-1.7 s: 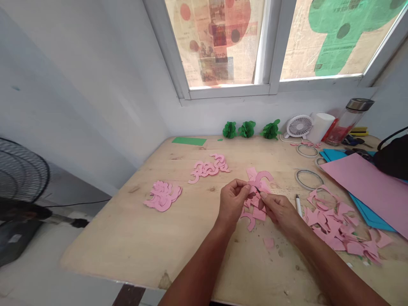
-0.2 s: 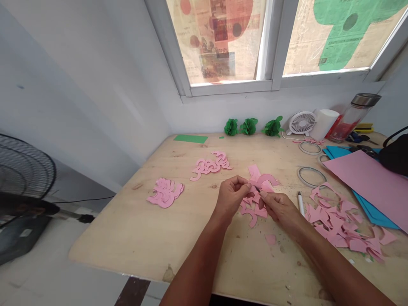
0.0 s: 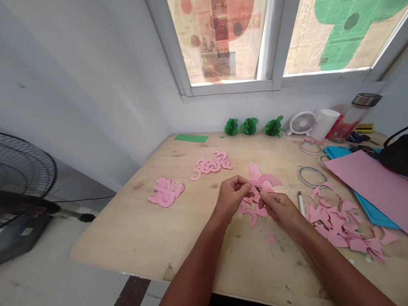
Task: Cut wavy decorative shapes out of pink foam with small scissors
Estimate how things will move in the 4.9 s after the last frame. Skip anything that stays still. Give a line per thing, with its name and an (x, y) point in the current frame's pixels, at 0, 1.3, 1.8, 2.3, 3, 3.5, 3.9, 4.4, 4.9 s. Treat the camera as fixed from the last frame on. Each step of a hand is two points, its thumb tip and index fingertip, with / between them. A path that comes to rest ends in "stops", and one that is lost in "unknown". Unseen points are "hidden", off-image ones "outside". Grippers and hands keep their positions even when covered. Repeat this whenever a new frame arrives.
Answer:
small scissors: (260, 191) (258, 195) (263, 190) (281, 186) (277, 182) (262, 191) stops
wavy pink foam piece: (263, 182) (260, 188) (255, 180) (266, 183) (262, 177) (255, 173) stops
left hand: (255, 184)/(252, 189) (251, 189)/(248, 194) (247, 179)/(246, 183) (265, 190)/(261, 193) (260, 187)/(258, 190) (255, 183)/(253, 186) stops
right hand: (260, 191)/(260, 209) (258, 196)/(261, 214) (264, 191)/(262, 206) (270, 187)/(271, 193) (272, 186)/(268, 192) (263, 190)/(259, 204) (263, 190)/(257, 203) (263, 190)/(260, 205) (263, 190)/(261, 206)

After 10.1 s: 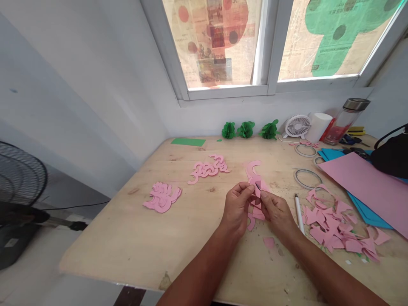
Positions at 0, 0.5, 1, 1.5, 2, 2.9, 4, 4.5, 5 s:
small scissors: (259, 190) (260, 190) (259, 190) (284, 186) (293, 182) (291, 182) (292, 182) (302, 179) (320, 180)
wavy pink foam piece: (254, 178) (253, 178) (252, 178) (247, 179) (230, 198) (237, 205) hidden hidden (226, 211)
left hand: (255, 187)/(252, 190) (254, 187)/(253, 190) (252, 187)/(250, 189) (243, 183)/(241, 185) (223, 204)/(221, 208) (242, 191)/(245, 192) (244, 208)/(247, 207) (251, 209)/(253, 210) (273, 203)/(274, 197)
right hand: (262, 192)/(258, 208) (261, 192)/(258, 207) (261, 193)/(257, 207) (286, 181)/(274, 187) (282, 182)/(282, 185) (281, 182)/(278, 185) (283, 183)/(278, 186) (291, 180)/(288, 182) unknown

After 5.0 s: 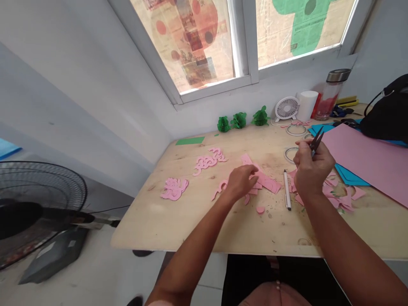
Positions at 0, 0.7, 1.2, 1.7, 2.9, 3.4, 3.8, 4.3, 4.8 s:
small scissors: (289, 151) (309, 146) (273, 179) (265, 192) (265, 158) (266, 161) (262, 165) (259, 170) (256, 171)
wavy pink foam piece: (219, 189) (219, 189) (215, 184) (212, 180) (206, 187) stops
pink foam strip with traced outline: hidden hidden hidden hidden (248, 167) (243, 162) (241, 159) (237, 155) (234, 156)
left hand: (260, 178)/(261, 173) (261, 179)/(264, 179) (224, 194)/(226, 189) (226, 186)/(224, 187) (240, 179)/(235, 170) (245, 169)/(246, 172) (248, 164)/(247, 169) (249, 157)/(249, 159) (246, 157)/(249, 160)

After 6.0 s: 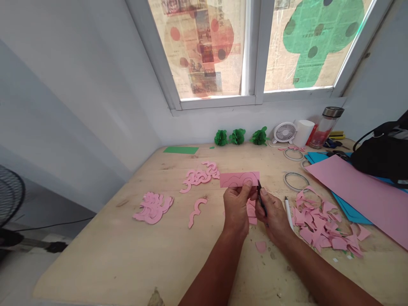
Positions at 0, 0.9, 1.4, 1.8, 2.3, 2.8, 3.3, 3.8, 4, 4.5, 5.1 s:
left hand: (253, 184)/(254, 186) (255, 183)/(256, 196) (254, 182)/(256, 197) (254, 183)/(255, 198) (255, 184)/(254, 196) (253, 184)/(250, 191) (254, 185)/(251, 192) (252, 184)/(249, 191) (252, 183)/(249, 190) (251, 185)/(246, 192) (251, 185)/(249, 190)

